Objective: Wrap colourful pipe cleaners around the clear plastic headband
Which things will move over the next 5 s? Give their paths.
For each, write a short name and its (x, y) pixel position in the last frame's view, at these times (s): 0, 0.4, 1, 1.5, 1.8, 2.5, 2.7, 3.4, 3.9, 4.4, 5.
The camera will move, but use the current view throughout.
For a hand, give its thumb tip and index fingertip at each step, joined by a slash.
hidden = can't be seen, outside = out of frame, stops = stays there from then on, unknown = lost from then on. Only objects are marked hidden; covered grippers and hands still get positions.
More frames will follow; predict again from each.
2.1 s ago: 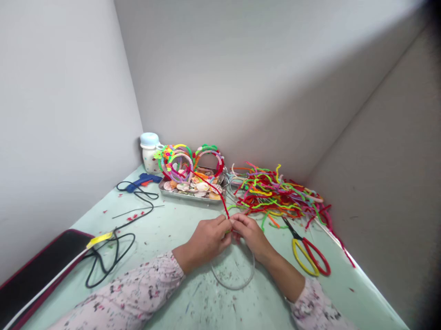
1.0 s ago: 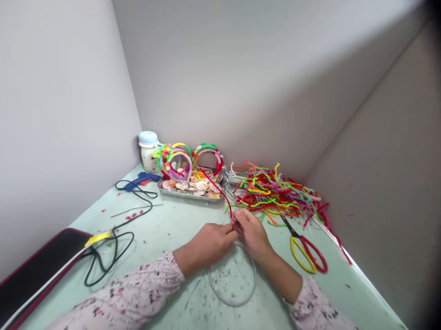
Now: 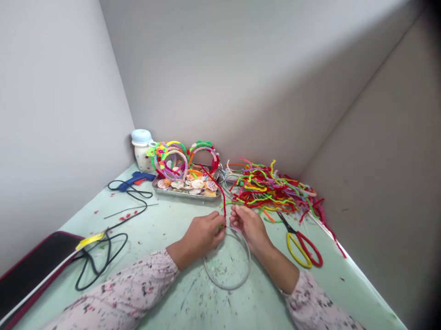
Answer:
clear plastic headband with green wrapped end: (229, 289) (228, 282) (230, 284) (230, 283) (230, 273) (233, 227) (229, 223) (229, 209) (226, 205) stops
long red pipe cleaner: (220, 188) (216, 188) (205, 189) (207, 188) (211, 177) (204, 192) (169, 199) (175, 247) (174, 256) (176, 266) (174, 271)
left hand: (221, 230)/(223, 230) (220, 224)/(222, 225) (223, 228)/(224, 228) (225, 226)/(225, 225) (226, 221)/(222, 214) (230, 221)/(231, 227) (226, 215)/(228, 225) (227, 214)/(224, 221) (222, 216)/(223, 217) (223, 219)/(222, 225) (220, 222)/(222, 224)
right hand: (235, 206)/(233, 210) (227, 215)/(228, 225) (227, 220)/(227, 228) (229, 217)/(228, 226) (231, 213)/(231, 221) (240, 215)/(238, 213) (233, 224)/(230, 222) (235, 223)/(233, 218) (232, 219)/(229, 215) (231, 224)/(227, 221) (228, 227)/(225, 224)

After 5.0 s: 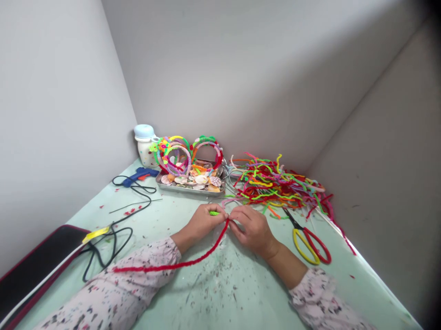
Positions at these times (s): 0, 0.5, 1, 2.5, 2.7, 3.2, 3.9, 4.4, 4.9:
clear plastic headband with green wrapped end: (230, 201) (231, 201) (231, 202) (227, 215) stops
long red pipe cleaner: (179, 265) (180, 252) (212, 274) (207, 185) (205, 184) (211, 181) (215, 171) (220, 170) (218, 188)
left hand: (225, 217)/(227, 219) (224, 217)/(227, 220) (223, 219)/(227, 220) (228, 223)/(227, 223) stops
right hand: (233, 222)/(229, 219) (234, 221)/(230, 217) (234, 220)/(230, 218) (235, 221)/(235, 223) stops

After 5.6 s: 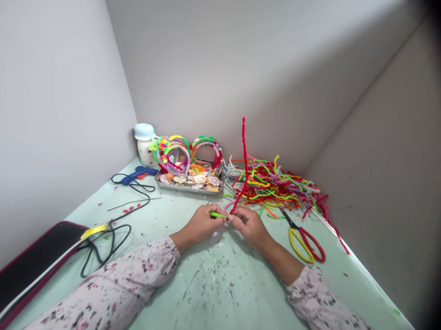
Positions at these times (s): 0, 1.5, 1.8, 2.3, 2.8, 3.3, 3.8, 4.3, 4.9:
long red pipe cleaner: (246, 167) (235, 168) (230, 170) (231, 167) (224, 174) (221, 181) (221, 181) (223, 182) (225, 183)

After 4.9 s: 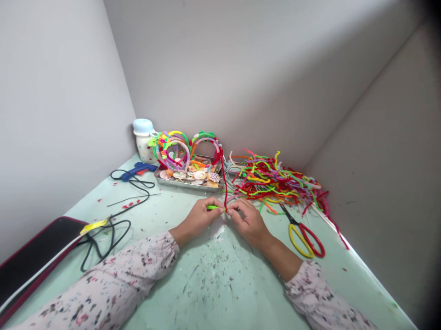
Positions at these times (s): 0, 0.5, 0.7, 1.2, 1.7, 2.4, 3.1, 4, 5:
clear plastic headband with green wrapped end: (222, 207) (222, 207) (222, 208) (223, 209) (223, 209) (229, 201) stops
long red pipe cleaner: (225, 179) (226, 182) (226, 182) (227, 183) (227, 183) (226, 183) (226, 183) (225, 180) (222, 223)
right hand: (230, 210)/(228, 213) (231, 210)/(229, 216) (230, 210)/(229, 215) (231, 209)/(229, 216) (231, 210)/(229, 217) (233, 209)/(231, 214) (232, 209)/(231, 213) (228, 214)/(224, 205) (224, 241)/(220, 240)

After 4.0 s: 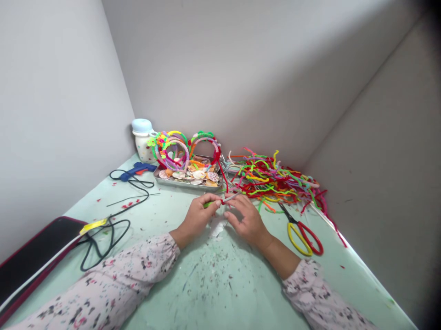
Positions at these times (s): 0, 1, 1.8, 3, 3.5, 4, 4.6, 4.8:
clear plastic headband with green wrapped end: (229, 197) (230, 198) (222, 206) (229, 201) stops
long red pipe cleaner: (225, 179) (221, 222) (241, 251) (249, 238) (249, 238) (250, 237) (253, 234) (253, 232)
left hand: (221, 202)/(222, 204) (220, 202)/(221, 204) (223, 208)/(223, 210) (222, 211)/(223, 213) stops
right hand: (227, 213)/(223, 204) (223, 239)/(220, 238) (230, 210)/(225, 207) (228, 213)/(228, 212) (226, 214)/(227, 212) (226, 214)/(228, 211) (225, 214)/(228, 214) (226, 214)/(229, 215)

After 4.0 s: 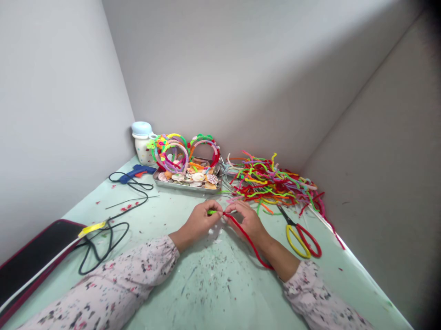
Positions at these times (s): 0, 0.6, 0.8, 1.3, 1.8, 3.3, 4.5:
long red pipe cleaner: (249, 239) (251, 237) (252, 235) (252, 234) (253, 234) (255, 233) (258, 230)
left hand: (221, 213)/(222, 215) (220, 215)/(222, 216) (221, 215)/(222, 216) (220, 215)/(222, 216) (221, 216)/(222, 217) (223, 220)/(223, 218) (229, 218)/(227, 218)
right hand: (225, 217)/(226, 214) (224, 216)/(227, 217) (225, 216)/(227, 217) (225, 216)/(226, 216) (225, 215)/(227, 218) (228, 214)/(231, 221) (232, 210)/(232, 216)

